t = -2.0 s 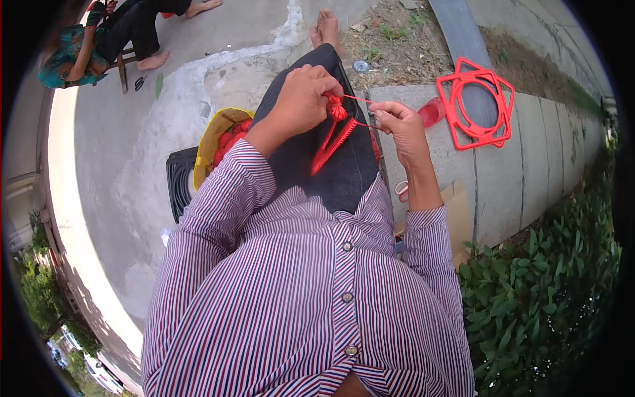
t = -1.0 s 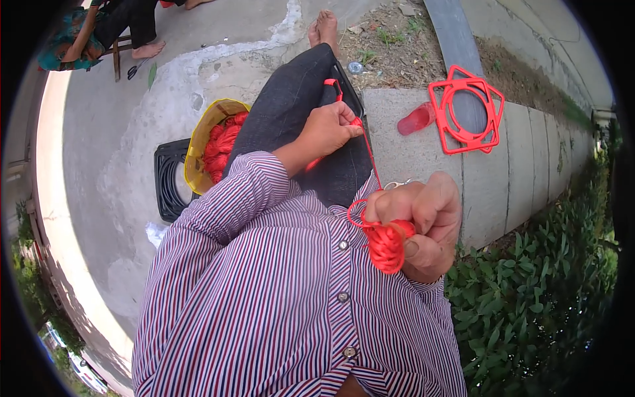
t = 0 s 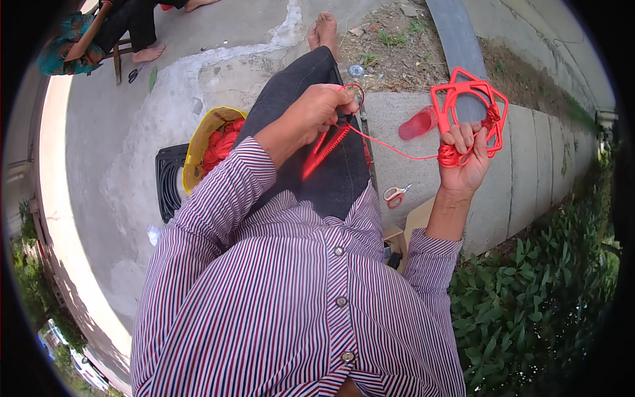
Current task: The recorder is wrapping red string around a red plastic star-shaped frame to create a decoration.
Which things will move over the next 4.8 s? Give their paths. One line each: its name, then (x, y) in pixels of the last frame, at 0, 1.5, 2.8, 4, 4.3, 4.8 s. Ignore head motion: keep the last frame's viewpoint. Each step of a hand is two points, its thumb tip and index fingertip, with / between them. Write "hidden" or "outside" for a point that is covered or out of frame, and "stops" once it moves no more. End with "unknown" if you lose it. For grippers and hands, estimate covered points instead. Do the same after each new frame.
bundle of red string: (462, 149) (344, 133) (386, 151) (366, 117) (469, 186) (392, 150)
black frame partly wrapped in red string: (335, 131) (332, 137) (346, 118) (338, 109) (339, 113) (343, 111)
left hand: (352, 91)/(354, 106) (346, 111)/(359, 101) (347, 144)/(348, 140) (361, 100)/(361, 114) (353, 110)/(347, 113) (344, 141)/(349, 126)
right hand: (481, 129)/(473, 128) (372, 145)/(351, 147) (372, 141)/(372, 141) (360, 132)/(369, 118) (485, 170)/(477, 162) (380, 135)/(377, 139)

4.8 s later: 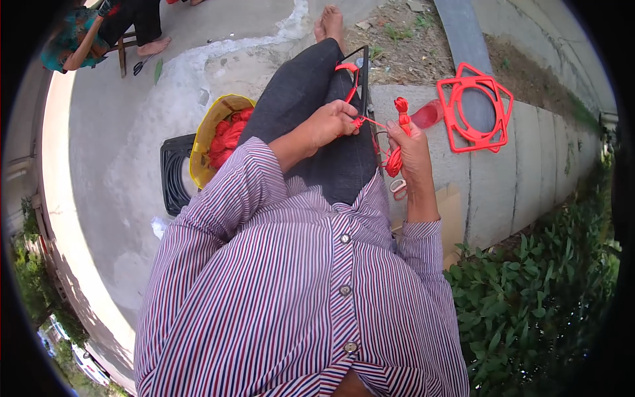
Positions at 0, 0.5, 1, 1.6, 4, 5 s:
bundle of red string: (400, 139) (396, 159) (320, 93) (396, 280) (397, 149) (378, 108)
left hand: (352, 129)/(356, 115) (367, 134)/(371, 122) (328, 98)/(342, 90) (353, 133)/(349, 126) (341, 246)/(374, 226) (343, 109)/(343, 90)
right hand: (388, 124)/(384, 128) (407, 140)/(388, 138) (366, 115)/(364, 110) (433, 255)/(405, 235) (408, 151)/(398, 140) (385, 117)/(386, 117)

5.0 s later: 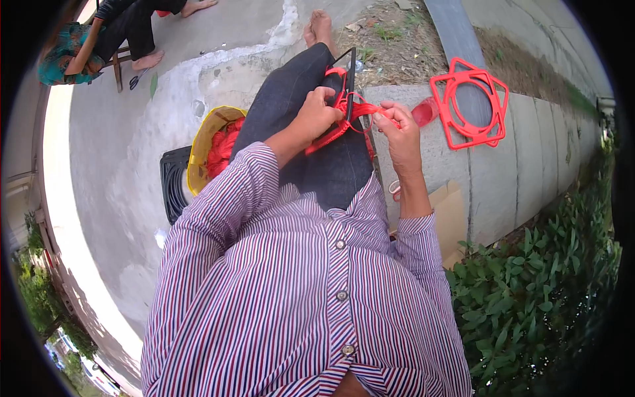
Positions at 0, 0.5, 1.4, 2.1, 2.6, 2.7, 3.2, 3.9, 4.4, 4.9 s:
bundle of red string: (369, 110) (451, 208) (362, 147) (353, 133) (417, 221) (449, 213) (514, 201) (309, 105) (367, 132) (411, 173)
black frame partly wrapped in red string: (341, 104) (345, 112) (335, 114) (334, 115) (337, 116) (340, 116) (331, 117) (329, 122) (331, 118) (344, 122)
left hand: (336, 114)/(334, 95) (344, 146)/(339, 116) (339, 122)/(338, 128) (334, 119)/(336, 128) (342, 141)/(339, 144) (345, 141)/(343, 144) (331, 127)/(329, 126) (303, 76)/(312, 63) (330, 128)/(331, 107) (338, 154)/(337, 128)
right hand: (377, 119)/(378, 119) (476, 185)/(465, 174) (360, 149)/(357, 143) (366, 125)/(360, 122) (449, 189)/(427, 202) (485, 195)/(463, 198) (549, 203)/(536, 195) (388, 127)/(362, 136) (391, 140)/(390, 132) (423, 151)/(422, 145)

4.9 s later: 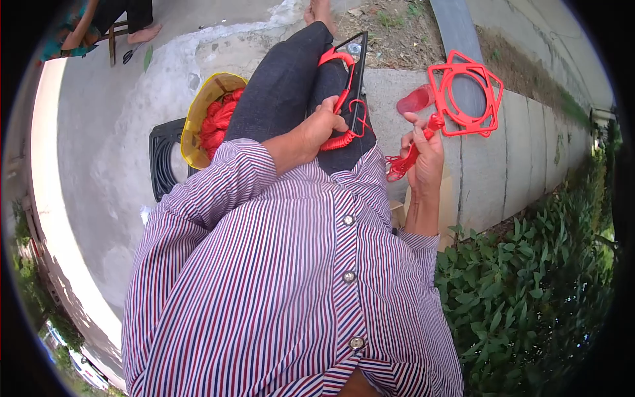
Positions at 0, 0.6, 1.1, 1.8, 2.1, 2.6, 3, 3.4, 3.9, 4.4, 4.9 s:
bundle of red string: (414, 149) (403, 170) (357, 122) (499, 155) (363, 115) (417, 154) (377, 141) (318, 108) (474, 149) (384, 141) (422, 147)
black frame partly wrapped in red string: (349, 94) (345, 91) (337, 90) (336, 92) (335, 89) (340, 87) (340, 80) (335, 89) (342, 90) (346, 92) (340, 81)
left hand: (341, 125)/(340, 102) (347, 121)/(344, 98) (327, 95)/(326, 105) (338, 95)/(337, 101) (342, 101)/(340, 107) (341, 114)/(336, 111) (377, 126)/(385, 120) (317, 104)/(325, 93) (340, 114)/(345, 100) (343, 121)/(344, 99) (354, 118)/(359, 94)
right hand: (426, 128)/(425, 123) (401, 166)/(403, 150) (359, 132)/(357, 114) (512, 137)/(505, 133) (385, 106)/(370, 111) (414, 146)/(410, 149) (381, 133)/(354, 143) (353, 108)/(351, 105) (512, 173)/(506, 168) (371, 132)/(378, 123) (409, 142)/(405, 123)

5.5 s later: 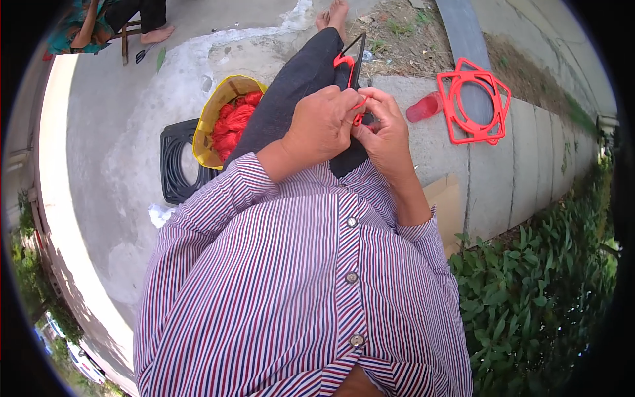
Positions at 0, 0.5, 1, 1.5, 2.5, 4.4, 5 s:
bundle of red string: (358, 114) (497, 183) (407, 162) (312, 100) (496, 197) (379, 140) (367, 115)
left hand: (350, 97)/(349, 96) (347, 108)/(349, 114) (373, 130)/(375, 117) (329, 106)/(338, 95) (355, 123)/(356, 93) (376, 124)/(384, 114) (337, 110)/(340, 95)
right hand: (357, 119)/(360, 101) (542, 166)/(529, 177) (440, 137)/(413, 146) (367, 118)/(364, 113) (549, 231)/(549, 191) (392, 128)/(364, 142) (369, 121)/(370, 115)

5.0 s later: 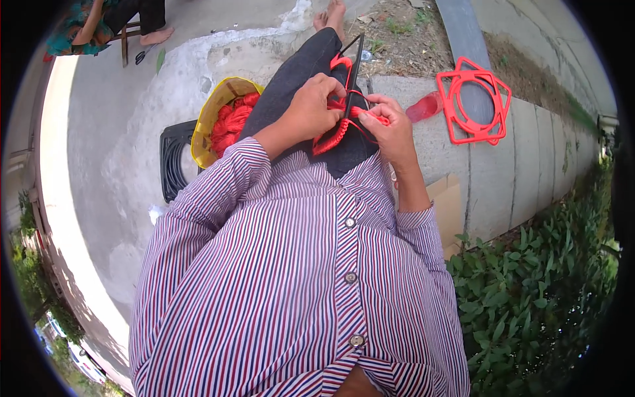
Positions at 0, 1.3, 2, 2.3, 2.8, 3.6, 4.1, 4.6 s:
bundle of red string: (365, 115) (431, 160) (418, 115) (548, 229) (411, 160) (384, 110) (521, 305) (386, 134)
black frame partly wrapped in red string: (343, 97) (353, 87) (346, 100) (350, 99) (352, 89) (347, 101) (357, 98) (344, 100)
left hand: (335, 110)/(338, 94) (363, 127)/(370, 103) (355, 85)/(355, 105) (344, 104)/(345, 117) (372, 134)/(373, 126) (339, 109)/(340, 93) (354, 121)/(361, 110) (332, 105)/(326, 114)
right hand: (367, 121)/(368, 115) (427, 173)/(410, 150) (441, 116)/(430, 104) (575, 224)/(565, 227) (434, 146)/(404, 145) (404, 114)/(405, 113) unknown

